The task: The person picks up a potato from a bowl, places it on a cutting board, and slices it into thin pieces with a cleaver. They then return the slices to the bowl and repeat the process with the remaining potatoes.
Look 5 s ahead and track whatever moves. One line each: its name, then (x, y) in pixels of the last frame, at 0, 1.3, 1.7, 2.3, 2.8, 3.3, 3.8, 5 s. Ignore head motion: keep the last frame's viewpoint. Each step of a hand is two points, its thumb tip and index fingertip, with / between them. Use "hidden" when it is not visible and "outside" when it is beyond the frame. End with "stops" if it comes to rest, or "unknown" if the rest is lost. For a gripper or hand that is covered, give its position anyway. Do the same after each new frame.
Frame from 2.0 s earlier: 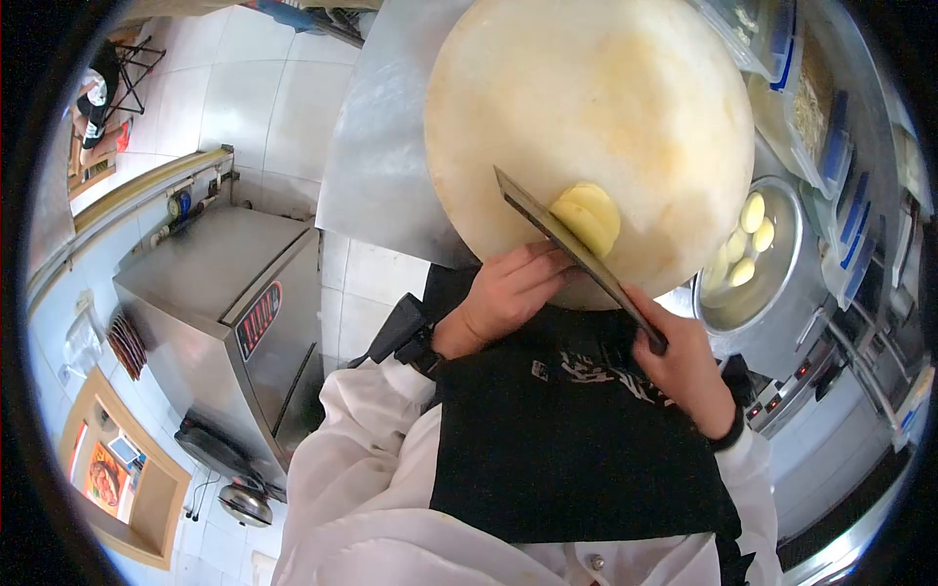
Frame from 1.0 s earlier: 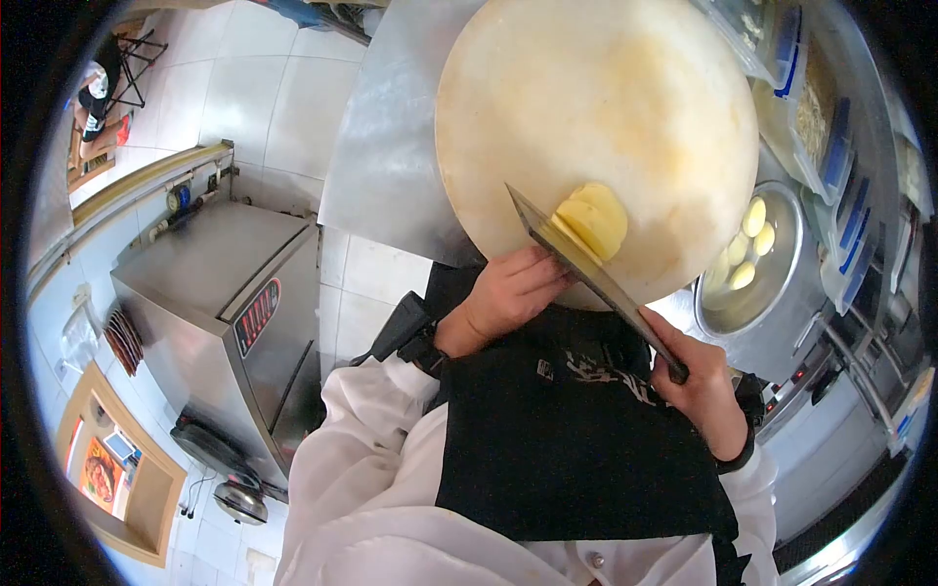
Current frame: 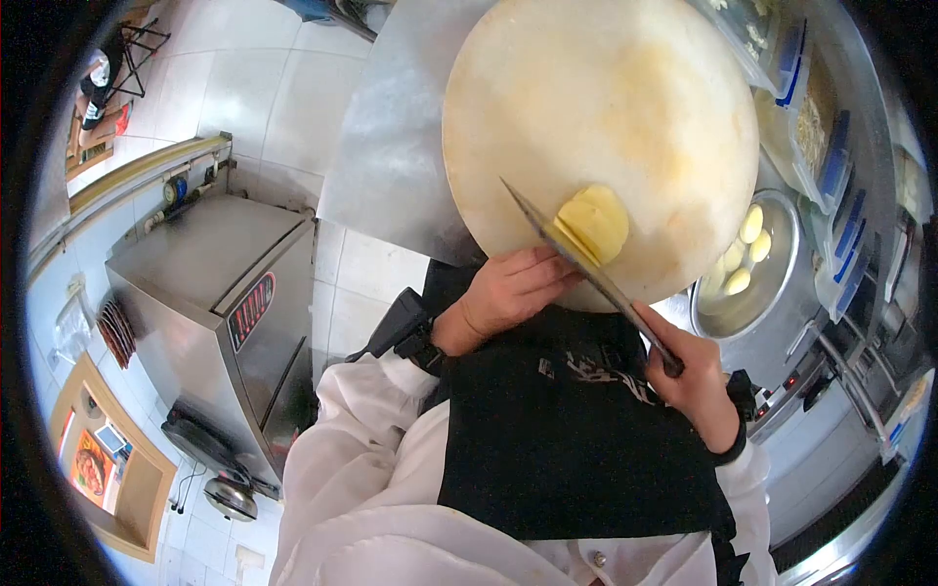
cleaver with wooden handle: (582, 262) (578, 261) (571, 235) (576, 251) (603, 304) (607, 313) (606, 302) (612, 317)
left hand: (554, 282)/(578, 271) (551, 284)/(572, 276) (553, 285)/(573, 275) (553, 280)/(570, 273) (545, 289)/(560, 277) stops
right hand: (650, 362)/(640, 304) (643, 363)/(634, 306) (636, 349)/(626, 293) (646, 358)/(633, 304) (664, 394)/(659, 331) (655, 402)/(662, 336) (663, 396)/(661, 336) (669, 402)/(666, 339)

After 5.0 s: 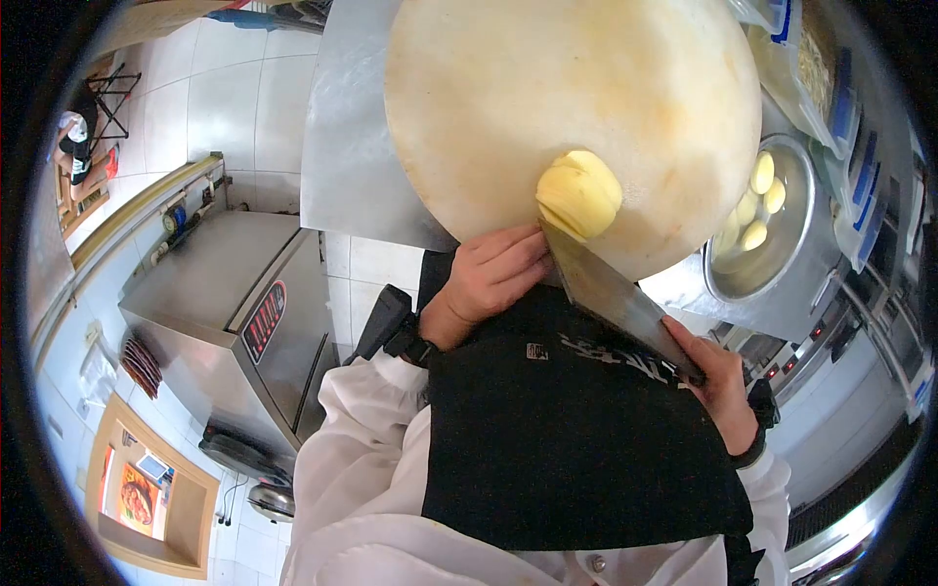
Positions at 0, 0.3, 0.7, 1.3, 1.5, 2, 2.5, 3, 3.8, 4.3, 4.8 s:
cleaver with wooden handle: (610, 296) (598, 277) (608, 278) (627, 256) (693, 191) (647, 18) (650, 43) stops
peeled potato cut into slices: (579, 196) (579, 195) (586, 189) (592, 172) (586, 187) (586, 187) (571, 192) (673, 220) (715, 220) hidden hidden
peeled yellow potato: (753, 236) (753, 236) (753, 236) (753, 236) (753, 236) (753, 236) (753, 236) (753, 236) (757, 226) (720, 246) (593, 236)
left hand: (534, 263)/(542, 257) (534, 268)/(541, 260) (540, 261)/(556, 249) (546, 252)/(564, 238) (525, 263)/(555, 239) (433, 333)/(443, 329) (424, 341)/(431, 336) (562, 312)/(588, 311) (624, 280)/(669, 241) (670, 283)/(693, 231) (568, 258)/(602, 196)
right hand: (682, 382)/(672, 316) (667, 366)/(657, 302) (677, 367)/(663, 315) (686, 348)/(673, 308) (728, 308)/(727, 273) (651, 127)/(676, 79) (555, 223)/(547, 192) (669, 264)/(674, 256) (747, 237)/(754, 221) (726, 235)/(727, 207) outside

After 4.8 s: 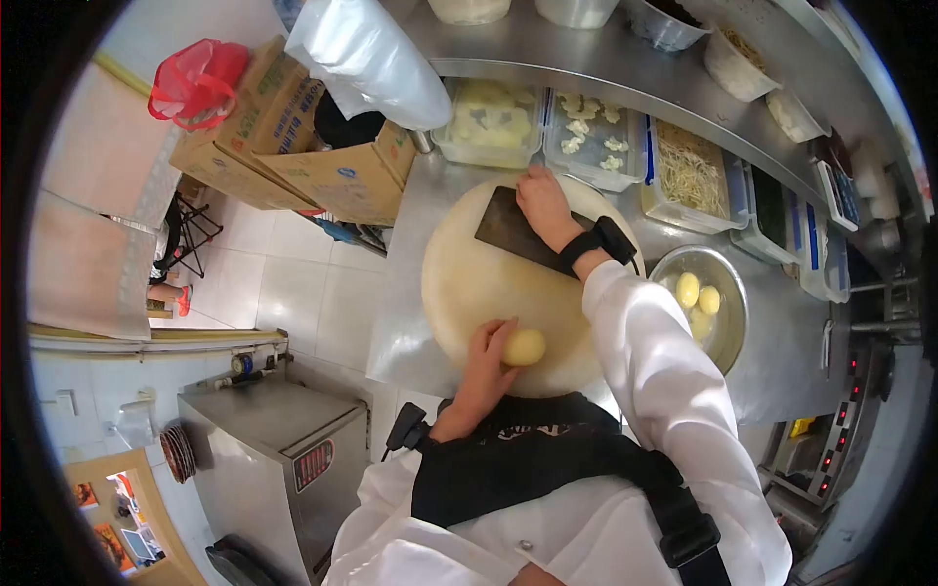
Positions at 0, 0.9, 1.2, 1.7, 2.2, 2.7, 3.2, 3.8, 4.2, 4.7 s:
cleaver with wooden handle: (525, 236) (525, 236) (550, 238) (556, 323) (553, 322) (542, 352) (550, 353) (552, 354) (546, 356) (544, 355)
left hand: (518, 366)/(519, 322) (479, 361)/(481, 337) (526, 368)/(531, 354) (522, 373)/(527, 358) (528, 368)/(531, 355) (518, 394)/(523, 378) (515, 386)/(523, 371) (511, 396)/(515, 379) (519, 382)/(521, 371) (515, 396)/(515, 381)
right hand: (518, 191)/(523, 186) (650, 324)/(652, 300) (604, 291)/(602, 265) (612, 384)/(608, 358) (604, 374)/(593, 334) (615, 404)/(588, 358) (626, 406)/(601, 363) (628, 409)/(604, 364) (620, 407)/(595, 362) (617, 405)/(592, 361)

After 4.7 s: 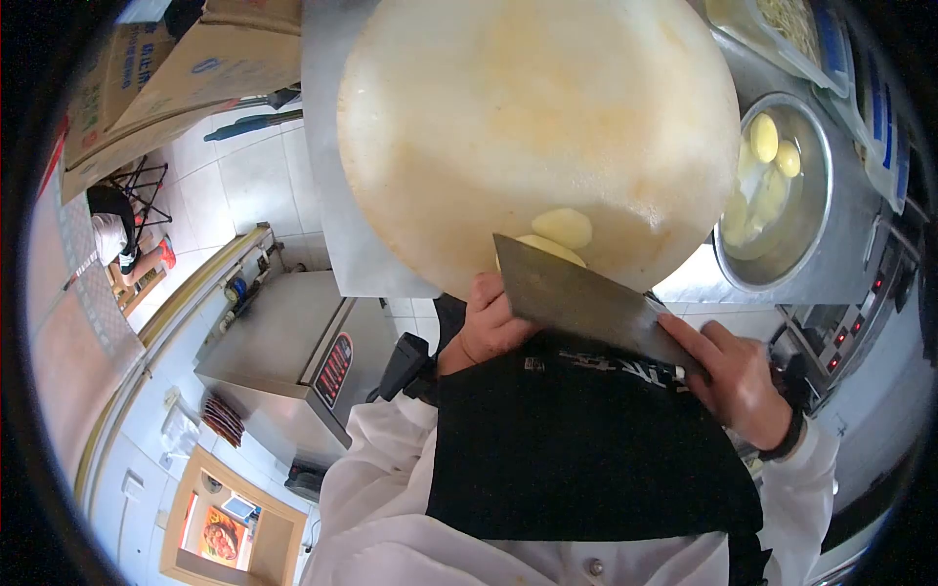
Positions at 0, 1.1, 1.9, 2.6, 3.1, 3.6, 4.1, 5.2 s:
cleaver with wooden handle: (589, 305) (589, 312) (580, 299) (803, 276) (644, 270) (604, 277) (594, 233) (580, 272)
peeled yellow potato: (542, 255) (543, 257) (545, 257) (594, 246) (577, 251) (585, 228) (567, 241) (580, 235)
left hand: (539, 318)/(537, 301) (541, 309)/(547, 303) (536, 324)/(546, 307) (623, 265)/(626, 225) (578, 292)/(598, 262) (572, 288)/(580, 267) (572, 286)/(587, 271) (563, 296)/(576, 278)
right hand: (690, 375)/(668, 314) (697, 382)/(672, 320) (686, 377)/(662, 314) (770, 330)/(765, 326) (688, 332)/(682, 290) (690, 353)/(679, 286) (677, 323)/(663, 255) (702, 350)/(669, 291)

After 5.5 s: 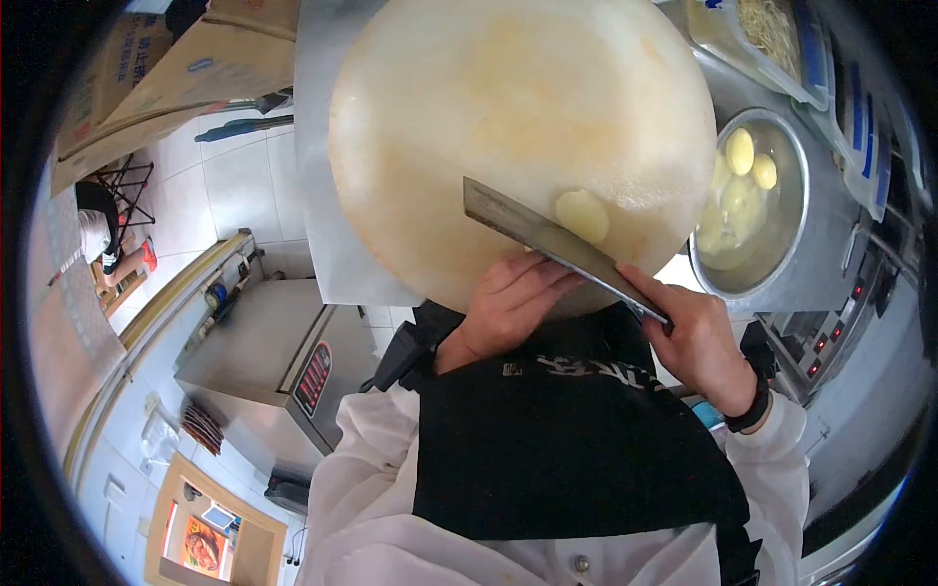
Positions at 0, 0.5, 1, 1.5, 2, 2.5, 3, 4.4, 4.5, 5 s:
cleaver with wooden handle: (554, 242) (556, 248) (554, 259) (611, 206) (721, 250) (573, 279) (553, 312) (553, 308) (548, 296) (541, 285)
peeled yellow potato: (545, 256) (551, 250) (556, 244) (560, 258) (526, 256) (498, 255) (521, 251) (524, 249) (529, 249) (528, 240)
left hand: (551, 296)/(567, 279) (548, 297)/(565, 278) (541, 307)/(553, 293) (558, 299)/(581, 270) (557, 270)/(532, 216) (523, 304)/(526, 293) (510, 317)/(515, 290) (510, 314)/(514, 294) (510, 320)/(515, 301) (503, 309)/(514, 294)
right hand: (645, 326)/(627, 261) (648, 331)/(628, 267) (652, 339)/(633, 274) (655, 309)/(651, 279) (713, 329)/(711, 342) (660, 356)/(646, 303) (668, 371)/(633, 306) (668, 371)/(629, 300) (659, 365)/(622, 297) (650, 368)/(617, 296)

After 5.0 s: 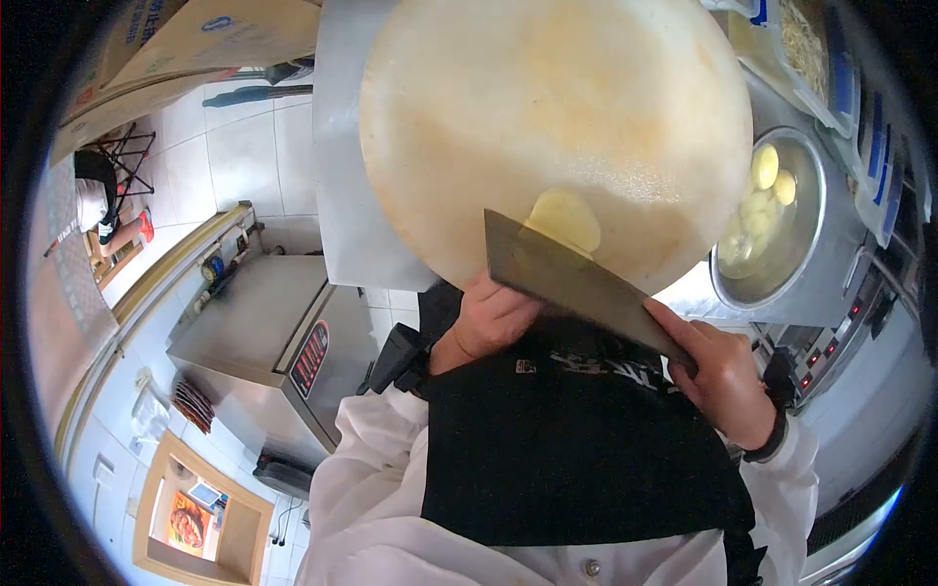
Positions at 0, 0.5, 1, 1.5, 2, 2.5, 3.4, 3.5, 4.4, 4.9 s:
cleaver with wooden handle: (575, 283) (574, 288) (569, 288) (565, 284) (561, 282) (551, 277) (554, 266) (550, 284) (544, 251) (543, 246)
right hand: (674, 374)/(654, 302) (672, 374)/(648, 301) (670, 372)/(646, 308) (663, 371)/(639, 308) (658, 370)/(635, 312) (655, 370)/(630, 315) (641, 349)/(619, 294) (654, 373)/(627, 317) (633, 345)/(609, 291) (631, 343)/(608, 286)

